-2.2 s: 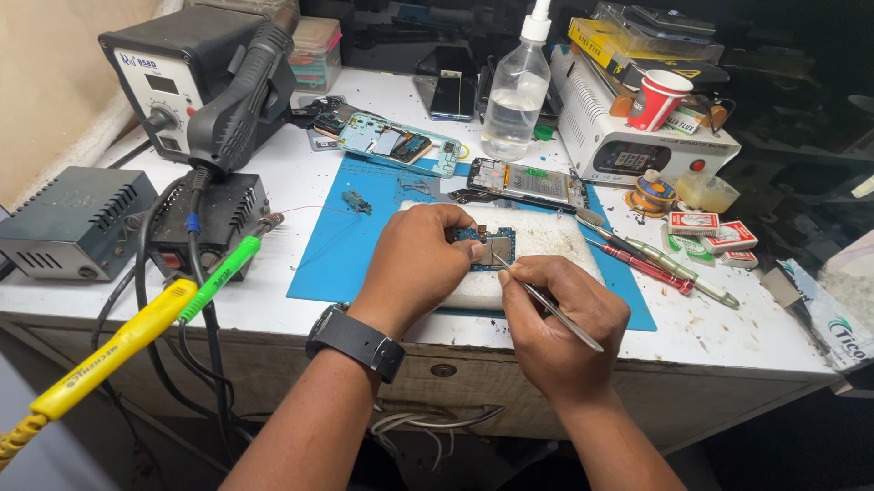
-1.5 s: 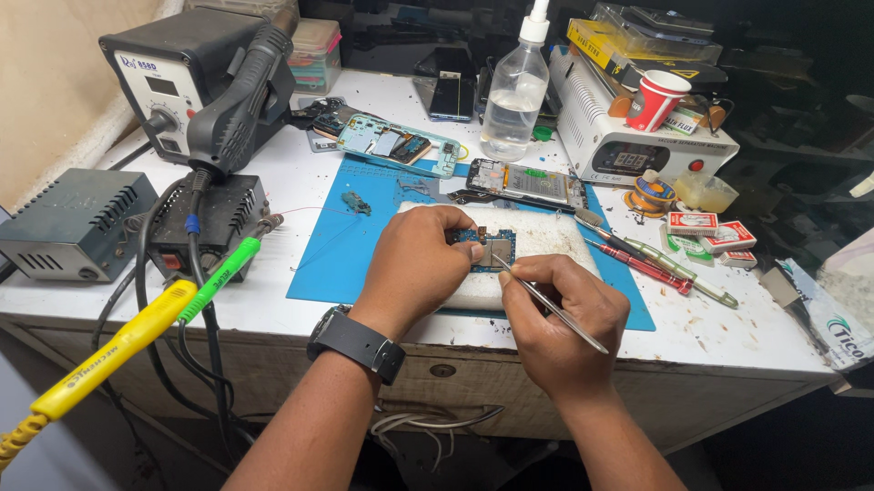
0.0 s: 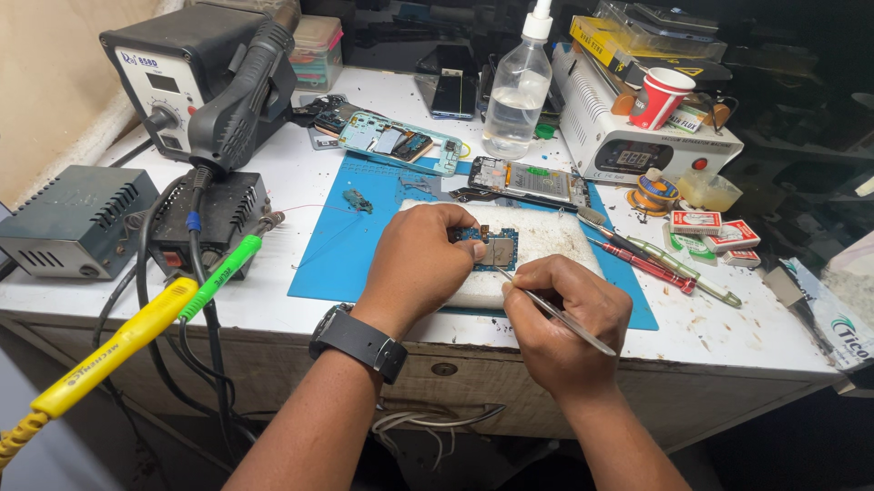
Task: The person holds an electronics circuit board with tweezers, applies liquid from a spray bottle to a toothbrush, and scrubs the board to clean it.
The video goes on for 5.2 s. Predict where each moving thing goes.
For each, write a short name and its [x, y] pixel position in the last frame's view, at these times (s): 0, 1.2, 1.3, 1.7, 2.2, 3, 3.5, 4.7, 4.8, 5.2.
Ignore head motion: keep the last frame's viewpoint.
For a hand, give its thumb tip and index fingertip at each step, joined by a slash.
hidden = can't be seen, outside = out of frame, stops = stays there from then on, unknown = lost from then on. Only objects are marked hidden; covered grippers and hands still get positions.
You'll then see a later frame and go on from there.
metal tweezers: [557, 312] [571, 292] [569, 292] [565, 297] [565, 297] stops
right hand: [514, 280]/[520, 284] [522, 268]/[531, 267] stops

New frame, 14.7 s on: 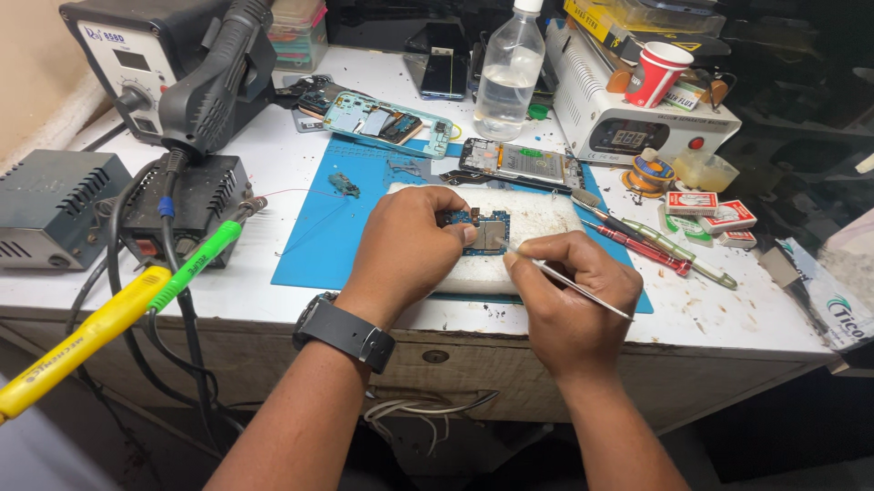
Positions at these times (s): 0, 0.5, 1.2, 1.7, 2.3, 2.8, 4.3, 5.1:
metal tweezers: [567, 281] [568, 278] [568, 280] [561, 279] [591, 282] [574, 280] [562, 274] [561, 274]
right hand: [515, 254]/[524, 253] [520, 250]/[529, 249] [512, 254]/[522, 248] [510, 254]/[519, 250] [530, 258]/[517, 253] [519, 251]/[523, 247] [531, 259]/[540, 260] [533, 256]/[540, 260]

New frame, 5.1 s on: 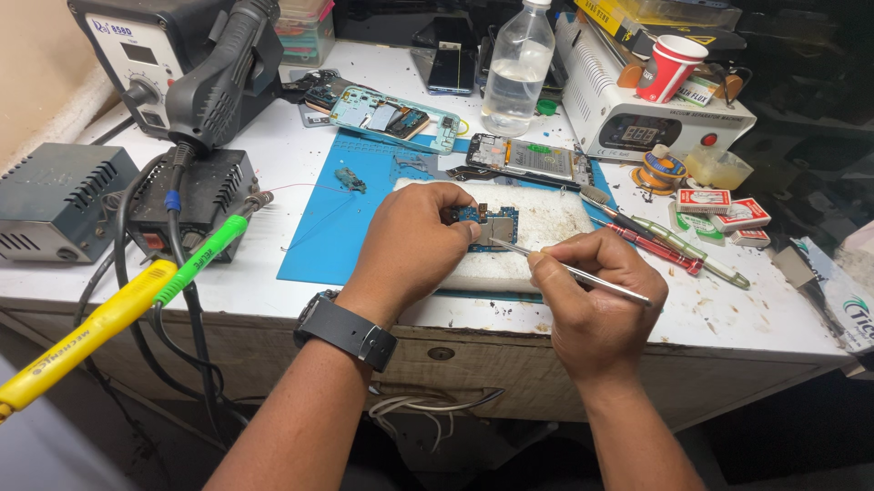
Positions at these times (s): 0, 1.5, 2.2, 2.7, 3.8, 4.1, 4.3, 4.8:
right hand: [542, 253]/[550, 256] [549, 240]/[557, 251] stops

